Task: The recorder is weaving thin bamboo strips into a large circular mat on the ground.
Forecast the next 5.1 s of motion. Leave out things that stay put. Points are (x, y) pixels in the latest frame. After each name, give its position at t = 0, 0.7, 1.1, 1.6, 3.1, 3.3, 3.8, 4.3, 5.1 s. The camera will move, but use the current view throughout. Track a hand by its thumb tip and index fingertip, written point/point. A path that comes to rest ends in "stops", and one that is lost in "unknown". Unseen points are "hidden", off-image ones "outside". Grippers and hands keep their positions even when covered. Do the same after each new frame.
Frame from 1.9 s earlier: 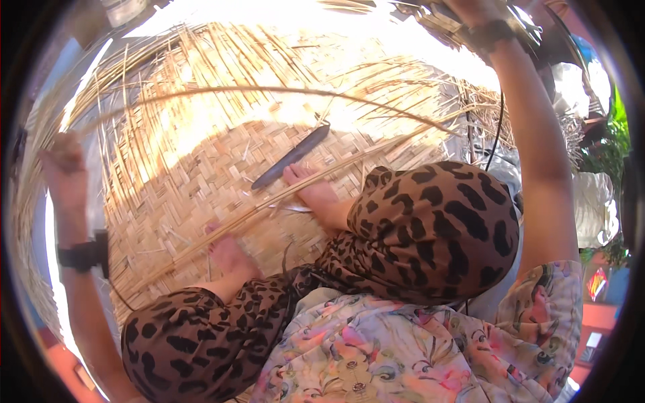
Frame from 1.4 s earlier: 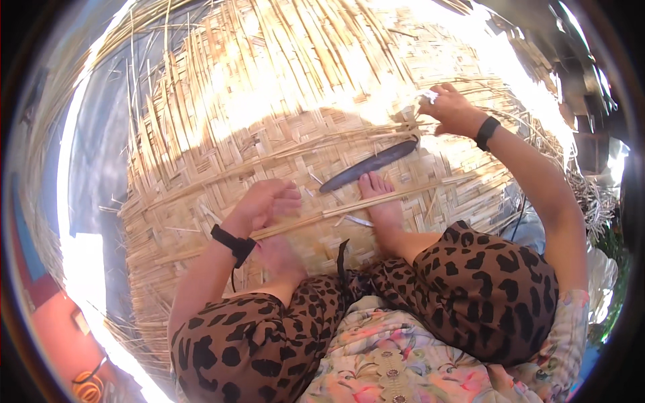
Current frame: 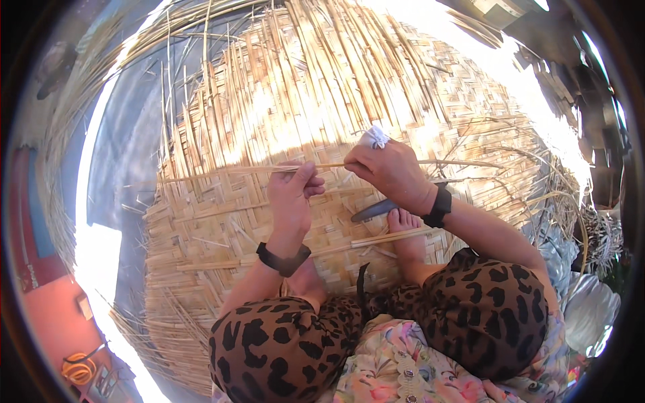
thin bamboo strip: (333, 165) (331, 176) (336, 179) (345, 195) (331, 190) (336, 202) (319, 194) (309, 200) (273, 196)
thin bamboo strip: (328, 191) (328, 191) (328, 191) (328, 191) (328, 191) (328, 191) (328, 191) (328, 191) (281, 211)
left hand: (310, 165)/(306, 162) (300, 172)/(290, 165) (303, 176)/(296, 171) (297, 183)/(298, 174) (251, 186)/(239, 179) (279, 189)/(273, 175) (253, 193)/(252, 168) (320, 263)/(320, 236) (238, 215)/(241, 200)
right hand: (352, 167)/(356, 162) (350, 182)/(351, 179) (359, 185)/(362, 181) (366, 207)/(373, 196) (364, 202)/(367, 195) (359, 209)/(360, 210) (352, 242)/(344, 222) (333, 217)/(332, 212) (300, 194)/(297, 193)

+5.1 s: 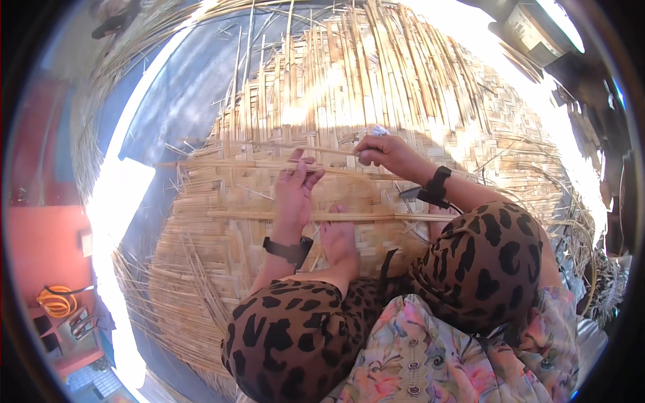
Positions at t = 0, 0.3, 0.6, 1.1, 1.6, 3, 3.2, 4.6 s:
thin bamboo strip: (338, 152) (359, 154) (381, 147) (400, 150) (386, 154) (408, 121) (421, 106) (436, 110)
thin bamboo strip: (338, 171) (365, 173) (390, 174) (405, 181) (404, 178) (420, 107) (424, 95) (439, 98)
left hand: (299, 161)/(304, 151) (306, 146)/(309, 132) (320, 143)/(320, 128) (336, 131)/(334, 123) (363, 137)/(362, 126) (375, 97)/(372, 91) (364, 109)/(357, 103) (380, 111)/(376, 104)
right hand: (363, 155)/(359, 155) (382, 160)/(380, 162) (414, 157)/(412, 156) (432, 165)/(435, 159) (412, 187)/(408, 181) (409, 142)/(404, 151) (425, 127)/(418, 132) (434, 130)/(426, 133)

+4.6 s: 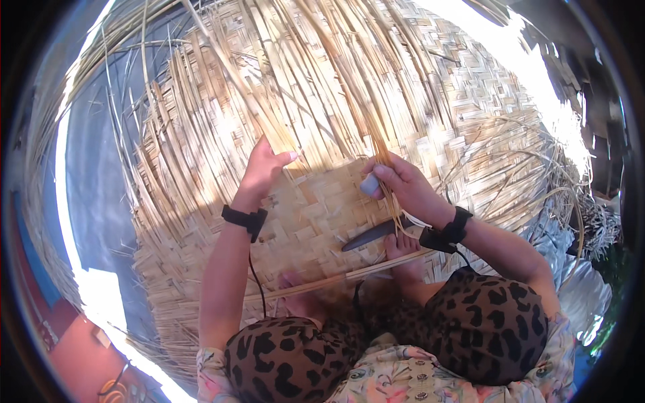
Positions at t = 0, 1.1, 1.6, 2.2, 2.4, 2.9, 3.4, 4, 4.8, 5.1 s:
thin bamboo strip: (375, 131) (319, 146) (288, 144) (285, 163) (287, 182) (329, 162) (322, 160) (267, 180) (311, 165) (303, 169)
thin bamboo strip: (378, 139) (320, 148) (289, 148) (286, 167) (287, 186) (330, 166) (323, 164) (269, 184) (312, 169) (304, 173)
left hand: (297, 149)/(290, 130) (275, 119)/(272, 103) (249, 137)/(239, 111) (243, 154)/(234, 133) (237, 192)/(226, 174) (219, 204)/(219, 195) (217, 192)/(216, 187) (212, 201)/(211, 197) (205, 209)/(202, 204) (195, 217)/(194, 212)
right hand: (377, 169)/(366, 171) (324, 156)/(326, 152) (315, 147)/(305, 144) (295, 155)/(297, 160) (309, 158)/(305, 150) (400, 147)/(398, 141) (362, 145)/(367, 141) (358, 131)/(354, 124) (357, 151)/(362, 150) (344, 160)/(346, 155)

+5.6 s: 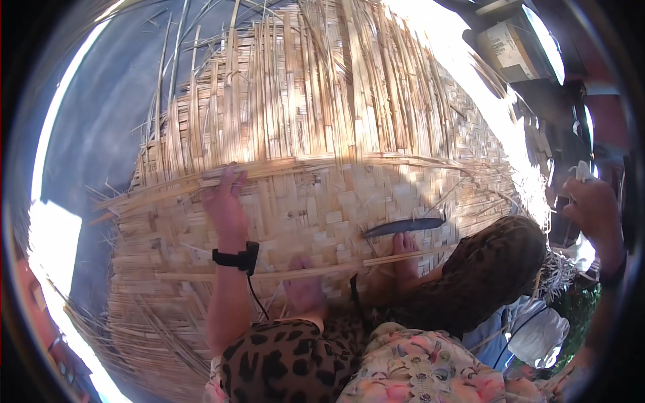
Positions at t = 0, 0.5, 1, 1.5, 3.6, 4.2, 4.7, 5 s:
thin bamboo strip: (317, 160) (280, 170) (292, 159) (338, 135) (346, 132) (297, 155) (306, 158) (265, 159)
thin bamboo strip: (317, 165) (280, 173) (291, 163) (341, 138) (350, 134) (297, 161) (306, 166) (266, 173)
left hand: (227, 170)/(223, 165) (239, 177)/(239, 167) (269, 166)/(266, 156) (262, 164)/(257, 156) (287, 109)/(317, 125) (282, 152)/(276, 138) (255, 170)/(254, 163) (246, 172)/(245, 169)
right hand: (567, 209)/(567, 189) (305, 178)/(289, 159) (315, 163)/(321, 164) (329, 149)/(345, 156) (336, 143)/(334, 144) (306, 151)/(307, 147) (347, 131)/(341, 118) (326, 183)/(320, 157)

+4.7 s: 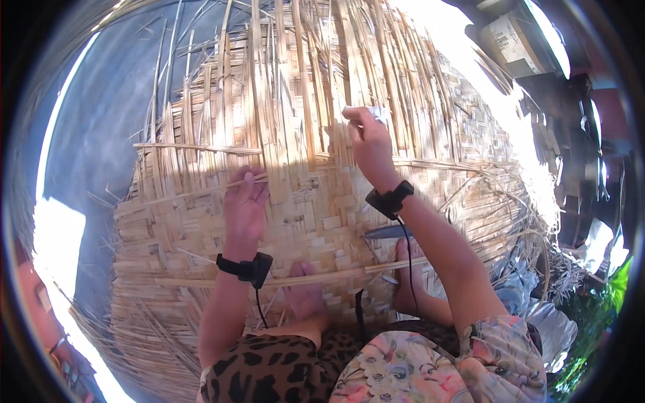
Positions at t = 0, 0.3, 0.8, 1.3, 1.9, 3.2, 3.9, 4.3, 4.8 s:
thin bamboo strip: (302, 161) (261, 163) (247, 163) (249, 164) (242, 180) (229, 161) (238, 172) stops
thin bamboo strip: (302, 169) (262, 177) (252, 173) (251, 172) (246, 185) (231, 166) (238, 176) stops
left hand: (250, 175)/(249, 167) (242, 177)/(241, 174) (227, 160)/(223, 161) (224, 168)/(214, 168) (224, 146)/(223, 139) (237, 173)/(235, 156) (201, 189)/(194, 182) (199, 175)/(197, 169) (204, 177)/(199, 172)
right hand: (343, 132)/(337, 119) (325, 187)/(317, 160) (330, 185)/(322, 159) (329, 178)/(317, 160) (259, 182)/(253, 175) (249, 169)/(249, 166) (253, 135)/(268, 130) (263, 145)/(277, 136) (286, 153)/(291, 129)

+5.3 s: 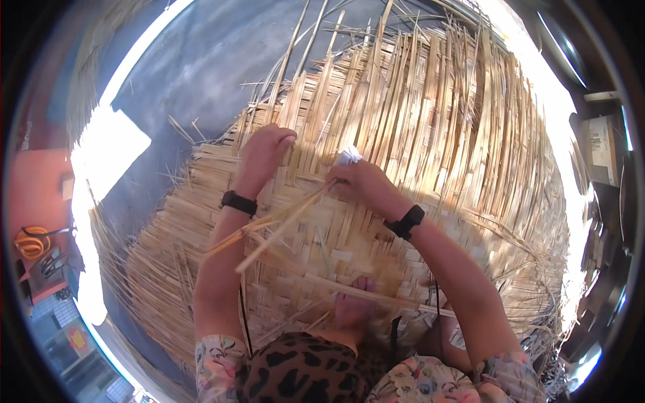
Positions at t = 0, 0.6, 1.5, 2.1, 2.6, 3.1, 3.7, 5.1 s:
thin bamboo strip: (333, 182) (330, 162) (310, 170) (302, 172) (291, 161) (311, 163) stops
thin bamboo strip: (331, 186) (330, 165) (310, 176) (302, 175) (291, 164) (311, 169) stops
left hand: (289, 137)/(293, 131) (314, 166)/(320, 152) (255, 163)/(255, 154) (276, 135)/(272, 127) (260, 147)/(262, 135) (248, 143)/(245, 136) (244, 145)/(240, 140) (293, 175)/(286, 149)
right hand: (333, 189)/(332, 180) (333, 162)/(338, 157) (320, 139)/(314, 124) (281, 185)/(279, 179) (280, 158)/(285, 155) (347, 185)/(341, 163) (334, 207)/(334, 184) outside

